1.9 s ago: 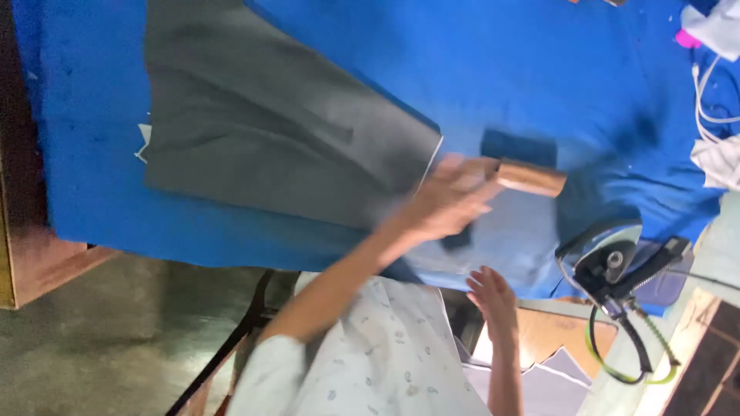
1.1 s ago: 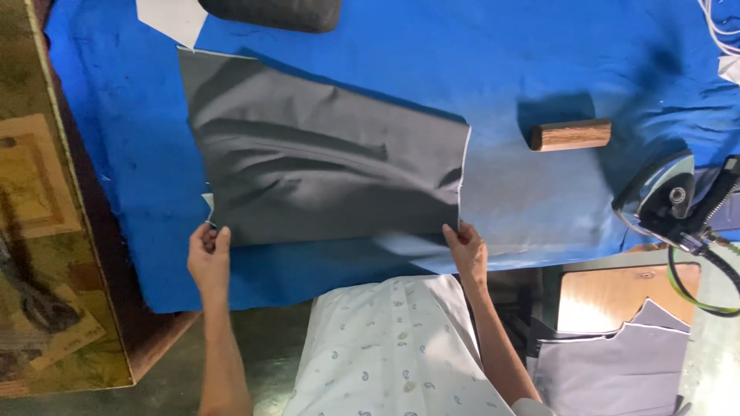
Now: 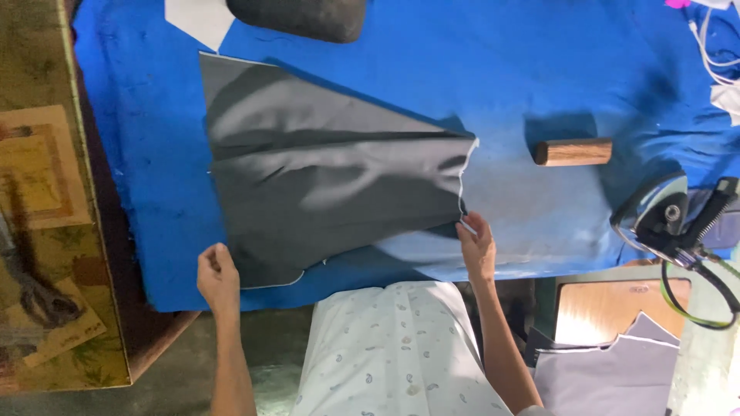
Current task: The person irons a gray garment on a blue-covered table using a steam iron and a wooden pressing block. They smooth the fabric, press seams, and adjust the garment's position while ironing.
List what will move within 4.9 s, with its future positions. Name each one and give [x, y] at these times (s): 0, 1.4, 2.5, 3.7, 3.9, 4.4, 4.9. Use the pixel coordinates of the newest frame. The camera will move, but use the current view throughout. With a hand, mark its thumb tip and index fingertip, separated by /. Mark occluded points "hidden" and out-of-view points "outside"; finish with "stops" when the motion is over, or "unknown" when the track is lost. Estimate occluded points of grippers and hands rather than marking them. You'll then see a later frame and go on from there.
gray garment: [330, 173] [337, 200] [348, 189] [341, 192] [339, 176] stops
steam iron: [671, 222] [671, 222] [671, 222] [671, 222] [671, 222] [673, 223] [490, 251]
left hand: [220, 245]/[221, 248] [222, 260]/[211, 262] [412, 238]/[415, 215] [358, 205]/[347, 209] [432, 249]/[432, 237] [361, 229]/[363, 211] [362, 212]/[340, 200]
right hand: [459, 226]/[474, 214] [453, 275]/[461, 275] [511, 161]/[503, 143] [465, 250]/[477, 226] [579, 213]/[590, 210] [714, 183]/[695, 204] [484, 256]/[502, 251]

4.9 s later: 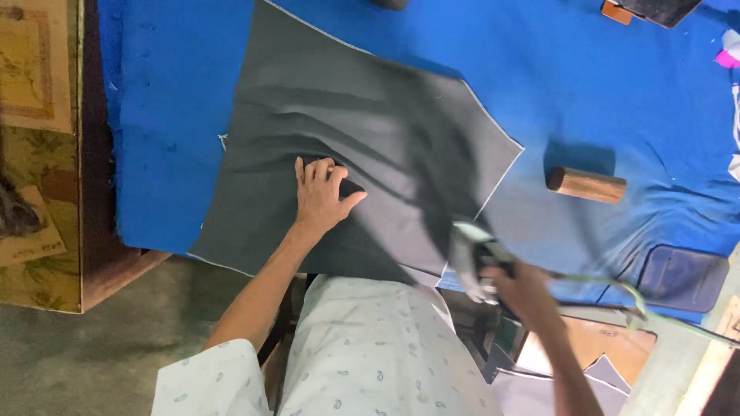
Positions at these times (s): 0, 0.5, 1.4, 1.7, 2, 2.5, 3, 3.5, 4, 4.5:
steam iron: [483, 263] [388, 210] [376, 188] [382, 196] [399, 215] [400, 206] [356, 200] [368, 206] [361, 197] [385, 215]
wooden pressing block: [586, 185] [586, 185] [586, 185] [586, 185] [589, 181] [569, 146] [168, 133] [152, 145] [155, 141] [153, 153]
left hand: [363, 193]/[344, 176] [325, 170]/[310, 164] [374, 92]/[381, 85] [517, 135]/[526, 129] [569, 192]/[597, 162] [557, 165]/[616, 138] [189, 135]/[145, 97] [169, 140]/[128, 117] [171, 136]/[134, 113] [338, 179]/[320, 171]
right hand: [476, 267]/[494, 266] [393, 243]/[360, 225] [326, 192]/[361, 200] [333, 190]/[362, 212] [383, 189]/[378, 197] [375, 191]/[359, 191] [310, 211]/[349, 215] [328, 234]/[364, 217] [334, 225]/[365, 210] [362, 226]/[394, 234]

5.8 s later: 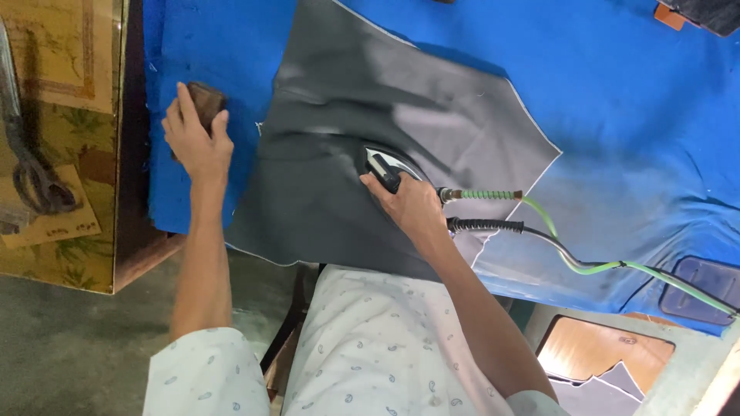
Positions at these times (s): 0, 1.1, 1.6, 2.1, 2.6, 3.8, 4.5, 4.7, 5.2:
steam iron: [400, 180] [433, 203] [420, 209] [432, 214] [447, 213] [462, 213] [492, 211] [495, 210] [504, 210]
wooden pressing block: [199, 113] [372, 170] [372, 170] [372, 170] [372, 170] [379, 159] stops
left hand: [226, 114]/[177, 85] [469, 274]/[458, 273] [488, 267]/[476, 238] [479, 274]/[477, 240] [483, 274]/[478, 246] [393, 169]/[382, 136] stops
right hand: [372, 183]/[402, 194] [406, 235]/[437, 214] [398, 245]/[418, 210] [403, 241]/[435, 227] [416, 235]/[443, 220] [439, 204]/[455, 227] [489, 189]/[486, 225] [495, 190]/[490, 226] [498, 187]/[496, 227]

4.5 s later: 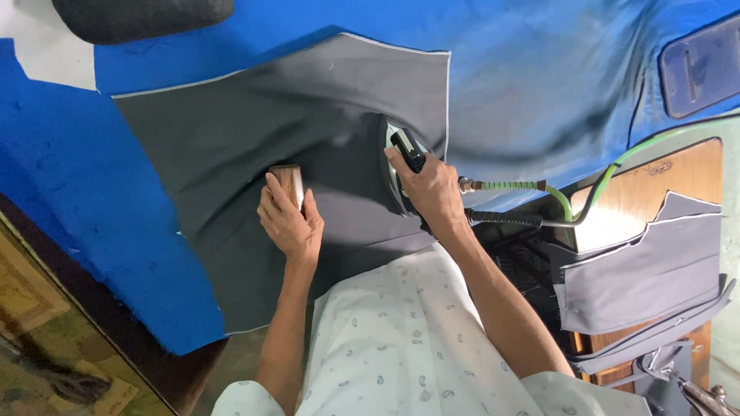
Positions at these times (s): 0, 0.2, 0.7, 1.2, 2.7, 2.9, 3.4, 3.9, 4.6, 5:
gray garment: [301, 173] [301, 173] [301, 173] [301, 173] [301, 173] [301, 173] [301, 173] [301, 173] [295, 180] [262, 102]
steam iron: [410, 168] [412, 164] [415, 161] [399, 204] [422, 164] [429, 159] [481, 156] [592, 125] [593, 118] [593, 118]
wooden pressing block: [286, 194] [286, 193] [287, 190] [284, 192] [343, 203] [344, 202] [399, 188] [405, 154] outside outside
left hand: [308, 191]/[269, 177] [307, 190]/[269, 176] [307, 188]/[269, 175] [302, 187]/[265, 174] [365, 213]/[375, 184] [366, 211]/[375, 184] [414, 197]/[430, 177] [412, 176]/[439, 147] [421, 69]/[412, 75] outside
right hand: [390, 153]/[417, 181] [395, 150]/[422, 179] [395, 146]/[424, 179] [383, 253]/[391, 219] [392, 177]/[424, 179] [400, 173]/[431, 173] [473, 137]/[494, 162] [636, 60]/[611, 112] [536, 108]/[565, 82] [405, 105]/[439, 126]

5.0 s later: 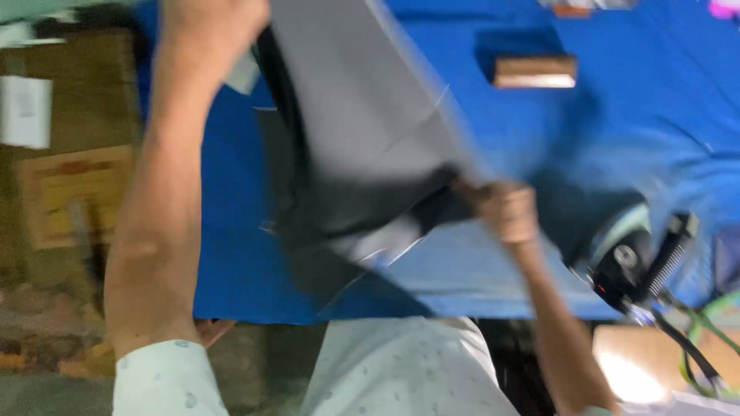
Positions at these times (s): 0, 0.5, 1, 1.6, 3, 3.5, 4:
gray garment: [353, 144] [413, 140] [424, 165] stops
steam iron: [630, 257] [630, 257] [630, 257] [630, 257] [340, 220] [319, 190] [325, 214]
left hand: [316, 23]/[307, 32] [263, 221]/[269, 225] [321, 195]/[297, 176] [356, 227]/[355, 208] [272, 187]/[266, 173] [255, 210]/[252, 196] [258, 219]/[253, 205]
right hand: [460, 185]/[483, 212] [507, 223]/[483, 207] [448, 243]/[450, 221] [551, 230]/[582, 211] [304, 196]/[338, 207] [274, 164]/[315, 177] [280, 192]/[317, 203]

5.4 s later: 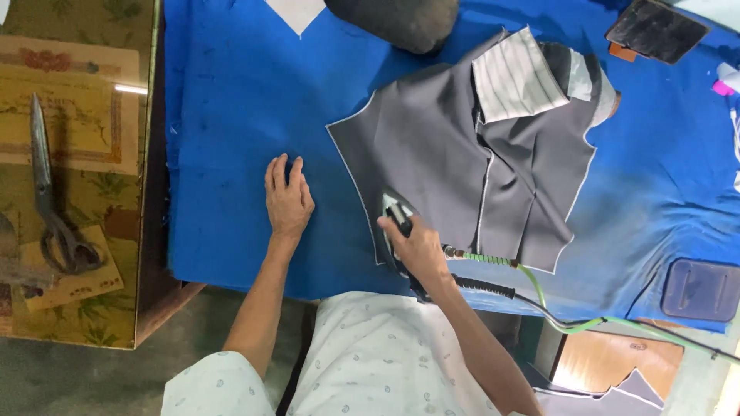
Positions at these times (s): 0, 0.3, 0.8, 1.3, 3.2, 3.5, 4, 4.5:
gray garment: [468, 156] [468, 156] [468, 156] [468, 156] [467, 160] [463, 148] [452, 152] [454, 146]
steam iron: [407, 243] [445, 242] [419, 237] [402, 254] [657, 281] stops
left hand: [299, 174]/[301, 159] [300, 174]/[302, 159] [301, 175]/[303, 159] [299, 173]/[303, 158] [350, 147]/[334, 154] [332, 118]/[323, 123] [350, 242]/[363, 222] [356, 203]/[340, 216]
right hand: [381, 221]/[405, 236] [461, 208]/[453, 234] [386, 241]/[409, 240] [368, 276]/[390, 271] [547, 239]/[546, 228] [496, 251]/[509, 231] [506, 277]/[515, 260] [522, 253]/[530, 264]

